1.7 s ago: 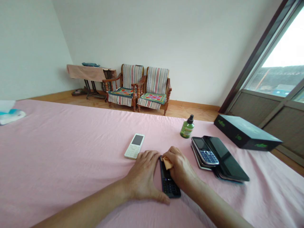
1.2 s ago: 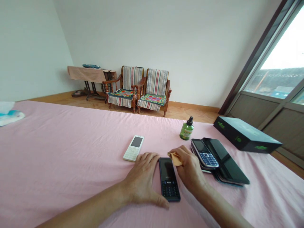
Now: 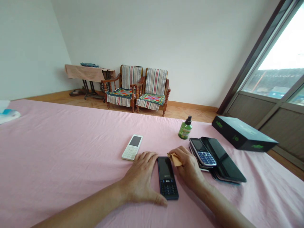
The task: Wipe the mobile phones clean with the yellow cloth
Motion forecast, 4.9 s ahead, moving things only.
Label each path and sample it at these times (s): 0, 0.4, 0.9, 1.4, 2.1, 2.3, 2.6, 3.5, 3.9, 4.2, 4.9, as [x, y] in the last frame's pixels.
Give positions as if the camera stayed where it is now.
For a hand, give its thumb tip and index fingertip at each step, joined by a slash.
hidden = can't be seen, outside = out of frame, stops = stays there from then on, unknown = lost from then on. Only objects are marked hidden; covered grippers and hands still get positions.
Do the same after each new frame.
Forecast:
yellow cloth: [176, 160] [176, 168] [183, 185] [176, 188] [172, 193] [177, 189] [173, 191] [179, 192] [174, 194] [181, 191] [176, 191]
right hand: [176, 160]/[168, 158] [175, 166]/[167, 166] [184, 186]/[173, 184] [176, 187]/[164, 184] [173, 192]/[161, 187] [179, 191]/[166, 185] [175, 192]/[161, 185] [184, 197]/[171, 191] [176, 194]/[163, 191] [186, 193]/[171, 191] [182, 196]/[170, 191]

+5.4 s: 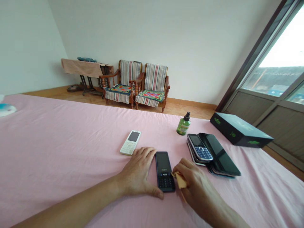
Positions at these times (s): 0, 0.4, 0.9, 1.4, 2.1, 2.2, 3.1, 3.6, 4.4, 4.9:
yellow cloth: [181, 181] [178, 179] [170, 181] [171, 182] [186, 174] [186, 174] [183, 181] [182, 187] [184, 184] [169, 186]
left hand: [166, 199]/[161, 153] [166, 198]/[161, 152] [165, 198]/[160, 152] [164, 198]/[159, 152] [164, 196]/[164, 181] [163, 196]/[163, 180] [164, 201]/[162, 152] [166, 202]/[163, 150] [166, 202]/[160, 145] [165, 199]/[160, 145]
right hand: [186, 185]/[174, 180] [181, 182]/[169, 177] [171, 180]/[162, 180] [166, 177]/[158, 181] [179, 166]/[175, 166] [180, 167]/[173, 166] [184, 182]/[170, 178] [181, 184]/[171, 186] [182, 180]/[173, 183] [165, 183]/[159, 185]

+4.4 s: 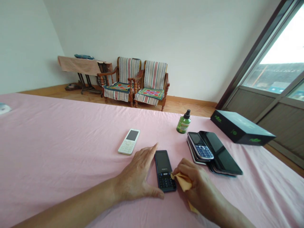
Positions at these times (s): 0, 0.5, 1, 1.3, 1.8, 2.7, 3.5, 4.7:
yellow cloth: [184, 184] [169, 186] [170, 186] [173, 186] [182, 184] [167, 181] [178, 186] [169, 187]
right hand: [182, 180]/[173, 183] [165, 183]/[159, 186] [169, 183]/[162, 187] [173, 184]/[166, 187] [187, 186]/[175, 182] [167, 181]/[161, 180] [174, 182]/[167, 188] [164, 182]/[159, 188]

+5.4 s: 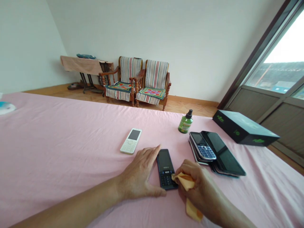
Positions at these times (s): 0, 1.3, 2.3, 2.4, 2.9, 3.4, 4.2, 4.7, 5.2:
yellow cloth: [187, 186] [190, 182] [176, 189] [175, 189] [191, 186] [186, 189] [176, 190] [190, 189] [179, 191]
left hand: [165, 200]/[163, 147] [163, 197]/[162, 145] [168, 198]/[163, 145] [168, 197]/[163, 145] [163, 198]/[163, 144] [166, 198]/[162, 144] [165, 195]/[162, 143] [164, 194]/[161, 144] [163, 193]/[162, 145]
right hand: [185, 185]/[176, 185] [181, 174]/[177, 179] [169, 182]/[165, 189] [166, 183]/[164, 190] [181, 178]/[178, 183] [178, 183]/[173, 189] [166, 184]/[163, 192] [183, 182]/[177, 187] [172, 184]/[165, 191]

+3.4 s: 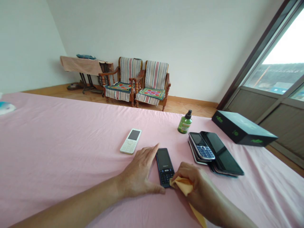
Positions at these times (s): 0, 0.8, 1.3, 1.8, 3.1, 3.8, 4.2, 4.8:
yellow cloth: [186, 189] [176, 189] [189, 188] [179, 190] [187, 191] [189, 185] [192, 191] [187, 187]
left hand: [166, 198]/[162, 144] [165, 195]/[162, 143] [164, 194]/[161, 144] [163, 192]/[162, 145] [163, 194]/[162, 145] [163, 192]/[162, 145] stops
right hand: [177, 182]/[173, 188] [166, 183]/[163, 191] [182, 181]/[177, 187] [171, 183]/[164, 190] [177, 183]/[171, 189] [180, 171]/[175, 175] [187, 185]/[180, 193] [182, 176]/[172, 180]

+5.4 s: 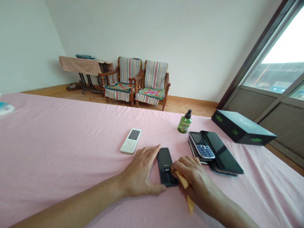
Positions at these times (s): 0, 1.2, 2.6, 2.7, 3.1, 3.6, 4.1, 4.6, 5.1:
yellow cloth: [185, 185] [186, 184] [180, 187] [181, 190] [177, 179] [177, 190] [174, 180] [178, 192] [187, 184]
left hand: [162, 191]/[163, 146] [162, 190]/[164, 147] [163, 192]/[164, 147] [163, 192]/[164, 147] [166, 194]/[164, 146] [164, 194]/[164, 147] [164, 194]/[164, 146] [163, 192]/[164, 146] [169, 195]/[163, 146]
right hand: [179, 174]/[175, 179] [177, 175]/[172, 177] [175, 183]/[167, 188] [175, 185]/[167, 193] [177, 180]/[165, 176] [172, 186]/[165, 193] [174, 179]/[163, 178] [173, 188]/[164, 195] [185, 179]/[176, 180]

